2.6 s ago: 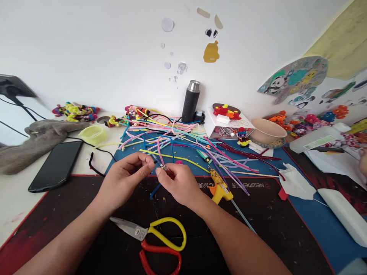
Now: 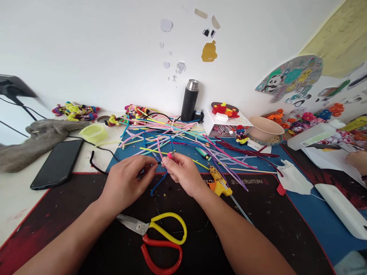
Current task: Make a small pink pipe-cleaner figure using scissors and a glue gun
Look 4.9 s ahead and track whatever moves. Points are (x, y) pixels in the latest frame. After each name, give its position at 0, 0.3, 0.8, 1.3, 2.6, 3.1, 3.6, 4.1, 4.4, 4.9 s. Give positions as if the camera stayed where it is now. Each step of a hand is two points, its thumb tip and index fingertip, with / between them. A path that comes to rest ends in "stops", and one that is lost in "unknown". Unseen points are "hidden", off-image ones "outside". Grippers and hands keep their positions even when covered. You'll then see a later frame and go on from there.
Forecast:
pink lighter with metal tip: (172, 157) (171, 158) (174, 159) (170, 164) (168, 163) (169, 164) (168, 167) (168, 167) (168, 167) (169, 164)
tiny blue pipe-cleaner piece: (159, 163) (159, 163) (160, 161) (157, 165) (154, 158) (153, 160) (154, 166) (155, 167) (156, 164) (158, 164)
left hand: (156, 165)/(156, 167) (157, 165)/(158, 169) (162, 161)/(155, 173) (160, 162)/(151, 174) (156, 157)/(152, 162) (155, 158)/(147, 169) (158, 163)/(148, 170) (158, 163)/(148, 171) (161, 162)/(154, 167) (162, 161)/(155, 168)
right hand: (159, 157)/(166, 166) (158, 160)/(167, 167) (162, 159)/(169, 167) (160, 165)/(162, 168) (154, 165)/(166, 175) (154, 166)/(169, 179) (153, 172)/(167, 183) (154, 171)/(167, 182) (153, 171)/(167, 181) (155, 167)/(168, 179)

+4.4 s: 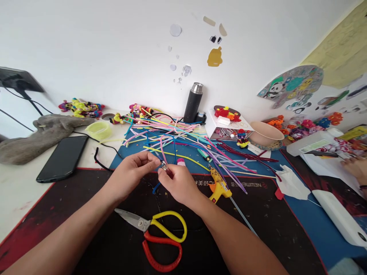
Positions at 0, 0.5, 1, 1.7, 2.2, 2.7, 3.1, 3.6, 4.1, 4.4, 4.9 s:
pink lighter with metal tip: (171, 167) (173, 163) (176, 158) (176, 157) (177, 157) (176, 158) (178, 157) (177, 158) (177, 159) (175, 159) (179, 156)
tiny blue pipe-cleaner piece: (161, 163) (162, 163) (162, 161) (163, 162) (155, 159) (157, 162) (156, 160) (163, 161) (159, 161) (160, 161) (155, 158)
left hand: (166, 161)/(158, 166) (166, 160)/(159, 167) (163, 160)/(158, 166) (164, 163)/(159, 168) (162, 159)/(160, 160) (164, 163)/(161, 164) (164, 161)/(159, 163) (166, 163)/(162, 164) (164, 160)/(159, 164) (163, 160)/(159, 164) (163, 158)/(159, 159)
right hand: (156, 170)/(169, 180) (159, 166)/(171, 178) (164, 157)/(169, 165) (165, 160)/(167, 164) (166, 159)/(169, 164) (165, 160)/(167, 166) (166, 158)/(170, 164) (166, 159)/(168, 165) (166, 159)/(168, 165) (165, 160)/(166, 165) (168, 158)/(170, 162)

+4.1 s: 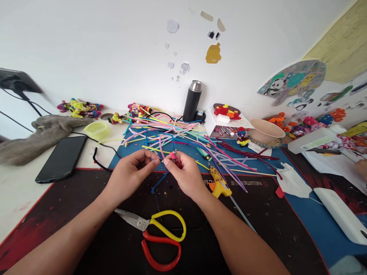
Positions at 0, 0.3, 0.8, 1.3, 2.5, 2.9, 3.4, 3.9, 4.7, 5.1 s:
pink lighter with metal tip: (175, 158) (173, 158) (177, 155) (182, 151) (176, 157) (175, 158) (175, 158) (173, 158) stops
right hand: (164, 158)/(167, 164) (163, 160)/(165, 164) (166, 157)/(168, 161) (171, 153)/(173, 157) (166, 159)/(168, 163) (164, 160)/(168, 164) (165, 159)/(169, 165) (164, 160)/(169, 166) (164, 161)/(170, 167) (164, 161)/(171, 167)

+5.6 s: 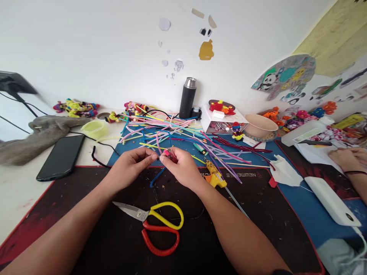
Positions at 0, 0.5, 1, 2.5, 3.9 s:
right hand: (161, 156)/(168, 162) (160, 157)/(165, 163) (160, 157)/(166, 163) (159, 159)/(163, 163) (158, 160)/(160, 159)

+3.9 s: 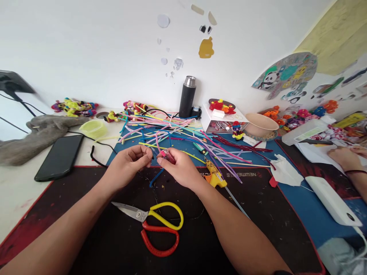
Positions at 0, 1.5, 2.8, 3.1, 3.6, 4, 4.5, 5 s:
left hand: (159, 154)/(151, 159) (157, 153)/(149, 158) (160, 159)/(154, 158) (159, 157)/(155, 157) (162, 161)/(156, 160) (161, 158)/(155, 160) (162, 163)/(156, 157) (161, 159)/(155, 159)
right hand: (157, 160)/(159, 159) (156, 156)/(171, 168) (156, 159)/(161, 162) (156, 159)/(162, 163) (157, 157)/(160, 160) stops

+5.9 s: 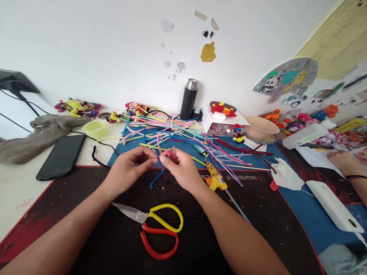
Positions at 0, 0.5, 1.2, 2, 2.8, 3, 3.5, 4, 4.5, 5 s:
left hand: (162, 159)/(155, 160) (158, 155)/(152, 154) (161, 160)/(157, 160) (157, 154)/(152, 158) (160, 158)/(155, 162) (162, 160)/(156, 164) (164, 161)/(157, 164) (156, 159)/(157, 159) (152, 159)/(158, 160) (155, 160)/(158, 161)

